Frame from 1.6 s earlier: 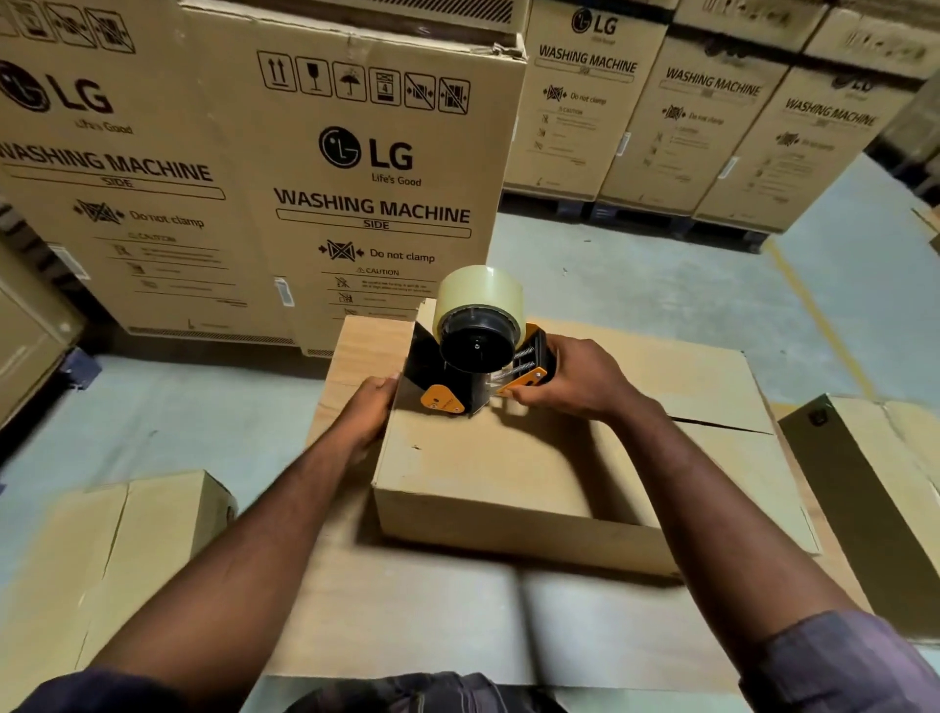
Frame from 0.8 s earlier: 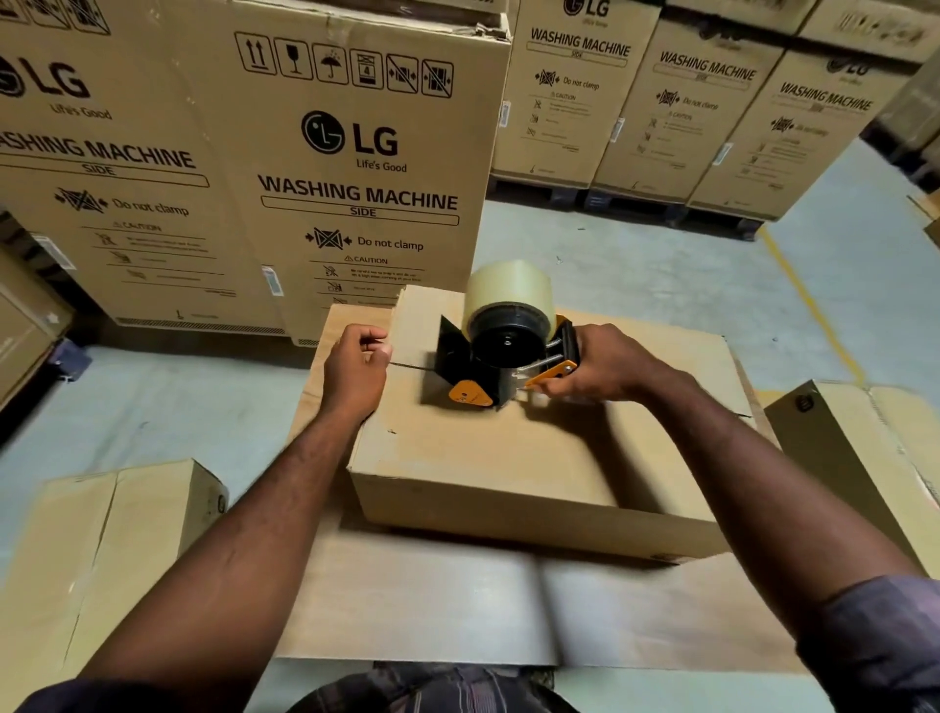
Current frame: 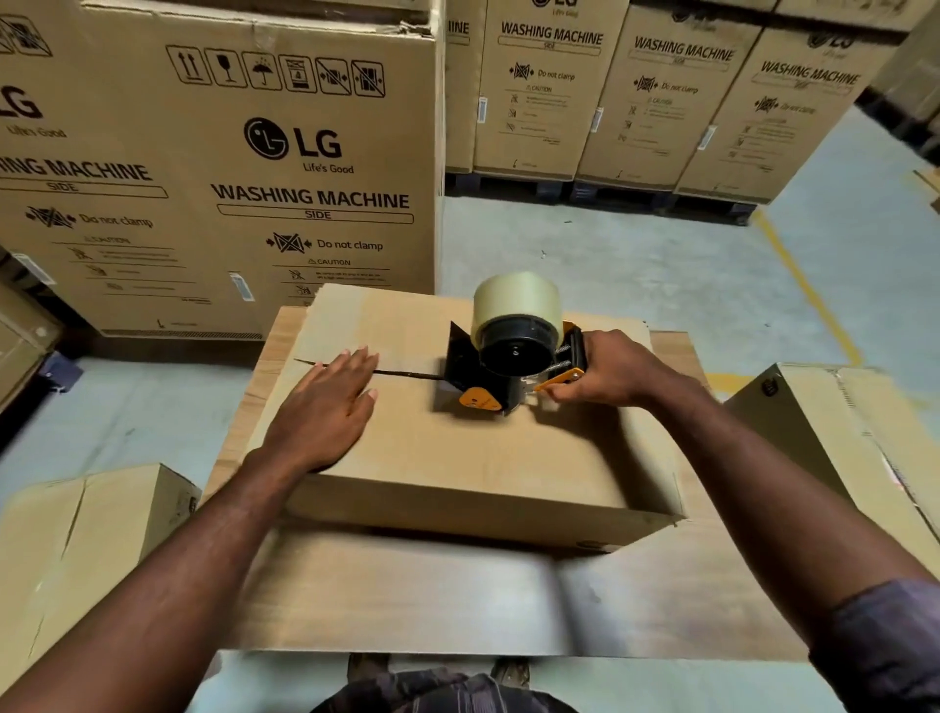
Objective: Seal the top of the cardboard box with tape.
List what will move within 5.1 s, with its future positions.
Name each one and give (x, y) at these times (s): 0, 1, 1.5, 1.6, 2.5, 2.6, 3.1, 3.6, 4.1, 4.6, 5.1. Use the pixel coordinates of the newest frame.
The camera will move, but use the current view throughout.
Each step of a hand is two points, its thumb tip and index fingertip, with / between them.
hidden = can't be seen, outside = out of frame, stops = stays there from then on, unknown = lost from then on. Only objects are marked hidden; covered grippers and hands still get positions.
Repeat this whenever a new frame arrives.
orange and black tape dispenser: (515, 359) (602, 371) (684, 388) (690, 388) (731, 405) (732, 405) (726, 415) (728, 442) (714, 462) (704, 461) (704, 461)
left hand: (366, 387)/(370, 347) (550, 417)/(544, 379) (543, 407)/(531, 369) (585, 416)/(582, 377) (710, 478)/(674, 415) (698, 475)/(672, 411) (692, 470)/(666, 392) (693, 469)/(666, 392) (699, 463)/(667, 392) (671, 429)/(662, 388) (666, 432)/(663, 393)
right hand: (544, 394)/(555, 376) (637, 414)/(636, 393) (700, 431)/(707, 418) (698, 433)/(706, 420) (727, 446)/(735, 431) (729, 446)/(741, 436) (748, 460)/(747, 451) (721, 468)/(731, 494) (705, 456)/(689, 490) (679, 414)/(646, 414) (664, 409)/(640, 419)

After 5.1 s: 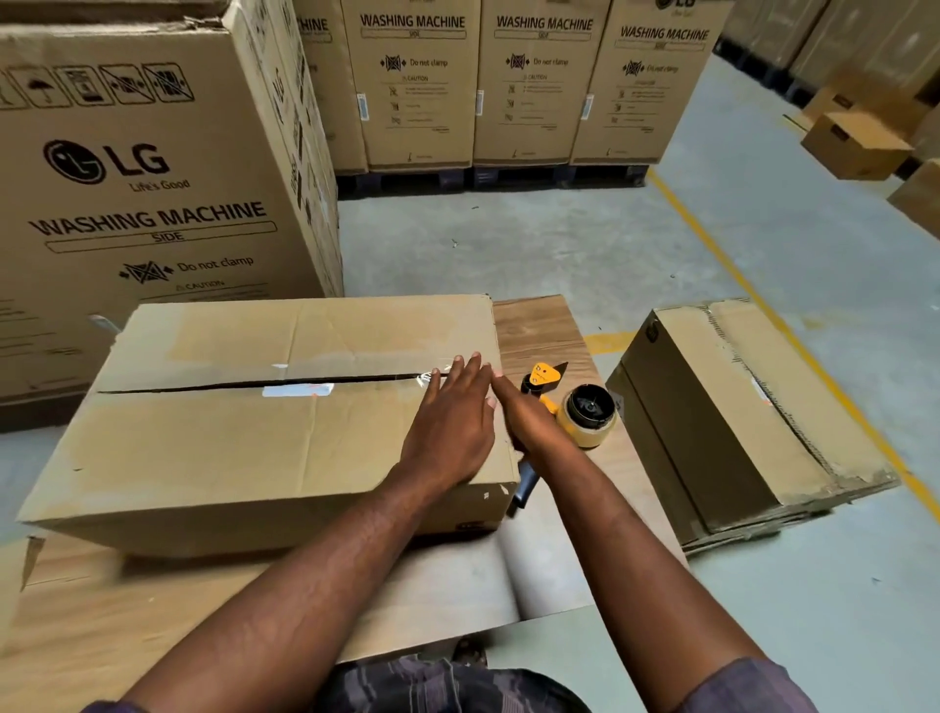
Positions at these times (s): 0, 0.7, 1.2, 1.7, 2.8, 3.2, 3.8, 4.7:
brown cardboard box: (286, 422) (286, 422) (286, 422) (286, 422) (286, 422) (274, 417) (176, 373) (335, 409)
left hand: (488, 394)/(487, 356) (381, 416)/(388, 382) (315, 402)/(326, 365) (198, 399)/(216, 375) (88, 390)/(100, 373) (103, 372)/(130, 344) (64, 493)/(77, 451) (323, 574)/(283, 522)
right hand: (489, 372)/(479, 387) (437, 375)/(457, 340) (410, 391)/(438, 356) (365, 387)/(403, 370) (42, 452)/(133, 377) (18, 486)/(107, 387) (151, 523)/(132, 436) (374, 552)/(348, 479)

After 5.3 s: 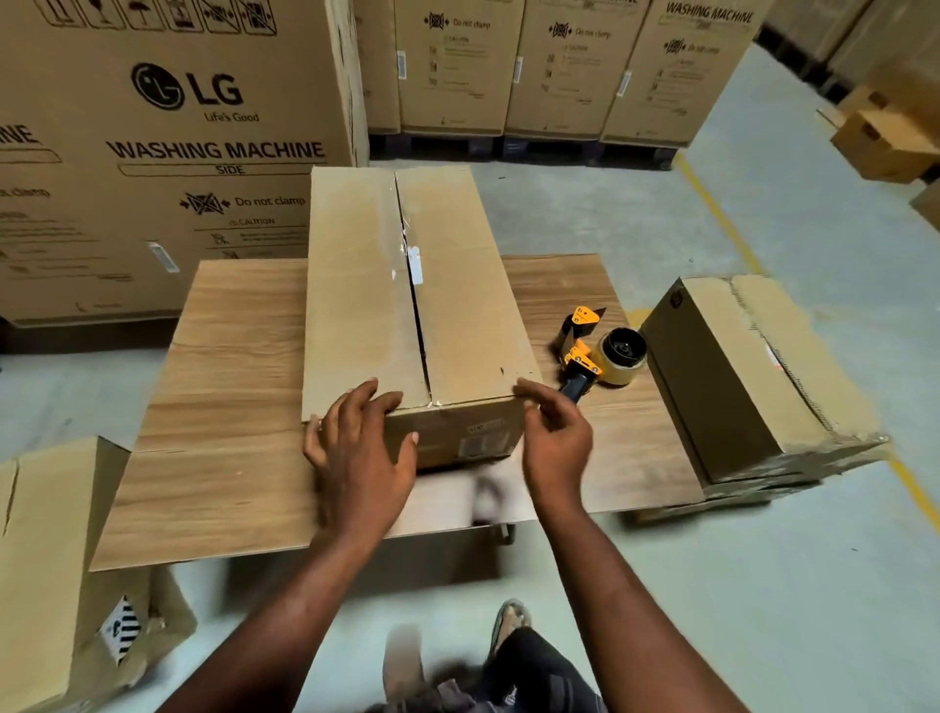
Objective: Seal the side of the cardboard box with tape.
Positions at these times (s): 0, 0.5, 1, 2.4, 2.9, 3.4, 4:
orange and black tape dispenser: (596, 357) (596, 357) (609, 360) (526, 330) (370, 385) (384, 382) (388, 381)
left hand: (409, 438)/(393, 395) (598, 412)/(599, 377) (599, 416)/(602, 412) (426, 377)/(433, 378) (281, 429)/(296, 437) (289, 415)/(300, 425) (300, 408)/(304, 437)
right hand: (529, 408)/(520, 387) (596, 395)/(594, 395) (594, 367)/(577, 394) (515, 403)/(532, 389) (411, 432)/(424, 395) (413, 424)/(430, 379) (422, 423)/(429, 379)

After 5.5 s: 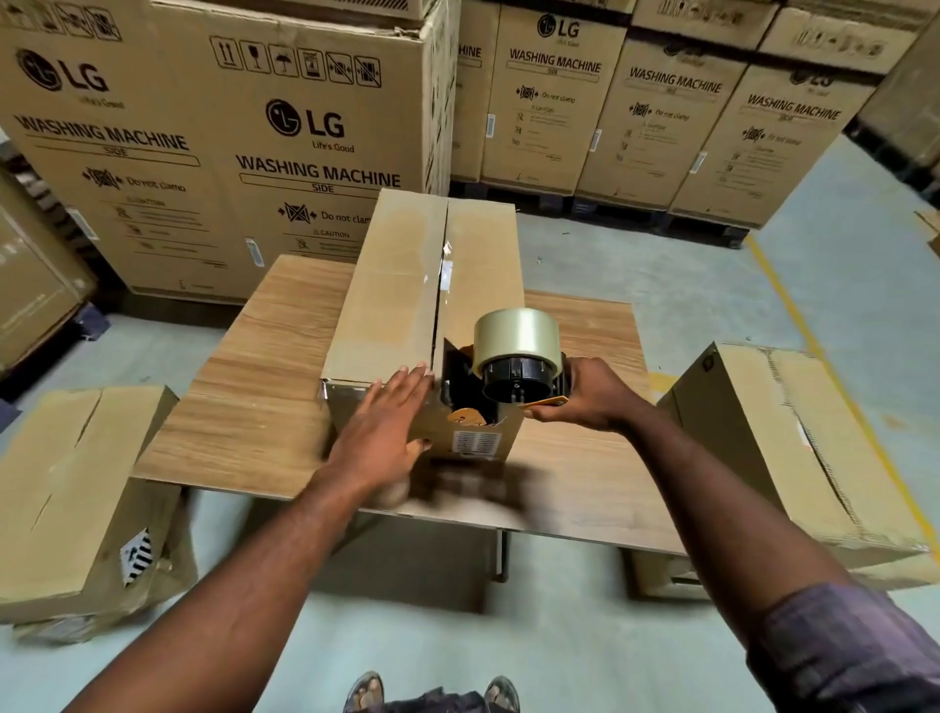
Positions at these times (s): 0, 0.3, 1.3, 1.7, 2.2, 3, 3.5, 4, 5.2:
orange and black tape dispenser: (508, 378) (561, 385) (593, 402) (615, 415) (577, 409) (612, 436) (610, 429) stops
left hand: (432, 438)/(426, 364) (434, 422)/(427, 364) (520, 421)/(522, 365) (522, 430)/(529, 374) (521, 432)/(527, 374) (522, 431)/(527, 373) (526, 436)/(529, 374) (521, 425)/(531, 375) (464, 413)/(478, 377)
right hand: (529, 416)/(533, 384) (571, 429)/(577, 403) (599, 445)/(607, 423) (621, 456)/(630, 438) (592, 451)/(594, 434) (599, 425)/(581, 452) (539, 398)/(527, 392) (511, 425)/(529, 394) (518, 412)/(509, 374)

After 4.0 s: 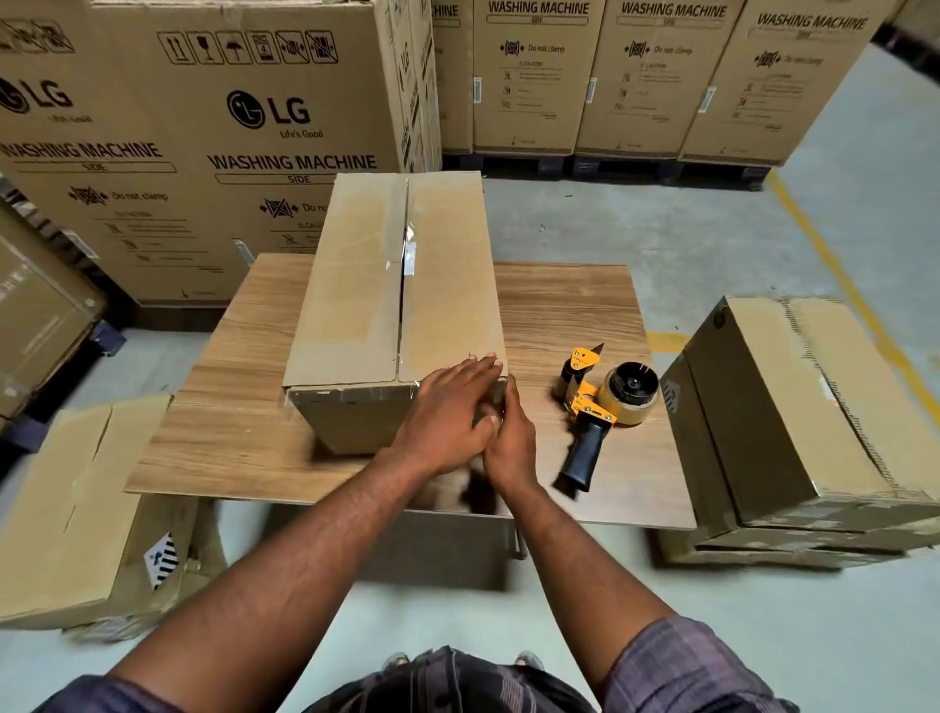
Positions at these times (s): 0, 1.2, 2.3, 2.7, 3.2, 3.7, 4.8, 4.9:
left hand: (492, 412)/(501, 357) (434, 404)/(445, 364) (397, 385)/(392, 366) (370, 389)/(364, 365) (336, 400)/(335, 370) (308, 407)/(310, 373) (266, 380)/(258, 362) (282, 366)/(281, 336)
right hand: (490, 411)/(508, 375) (491, 397)/(478, 358) (416, 385)/(419, 366) (402, 384)/(406, 361) (374, 387)/(387, 352) (347, 388)/(354, 363) (305, 412)/(310, 343) (292, 413)/(314, 350)

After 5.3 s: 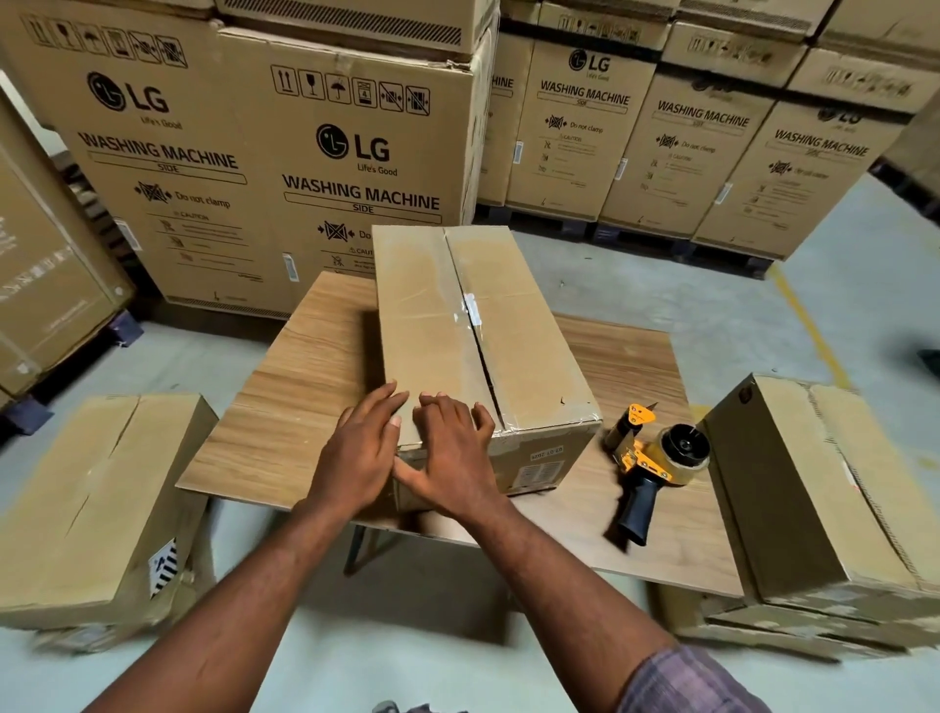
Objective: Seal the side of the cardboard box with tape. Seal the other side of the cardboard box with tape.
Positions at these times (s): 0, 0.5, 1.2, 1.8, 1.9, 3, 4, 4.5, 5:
brown cardboard box: (477, 365) (436, 368) (466, 382) (459, 346) (457, 344) (481, 332) (462, 327) stops
orange and black tape dispenser: (655, 460) (655, 460) (655, 460) (655, 460) (655, 460) (655, 460) (657, 461) (673, 428) (666, 338)
left hand: (396, 417)/(406, 391) (496, 472)/(499, 444) (420, 432)/(397, 384) (444, 446)/(418, 385) (443, 428)/(436, 390) (432, 399)/(431, 372) (650, 519)/(657, 516) (621, 404)/(643, 423) (638, 366)/(627, 360)
right hand: (389, 451)/(415, 419) (547, 477)/(528, 410) (581, 386)/(612, 355) (519, 361)/(537, 336) (509, 356)/(526, 341) (528, 426)/(537, 381) (655, 457)/(634, 486) (677, 436)/(663, 458) (692, 379)/(670, 391)

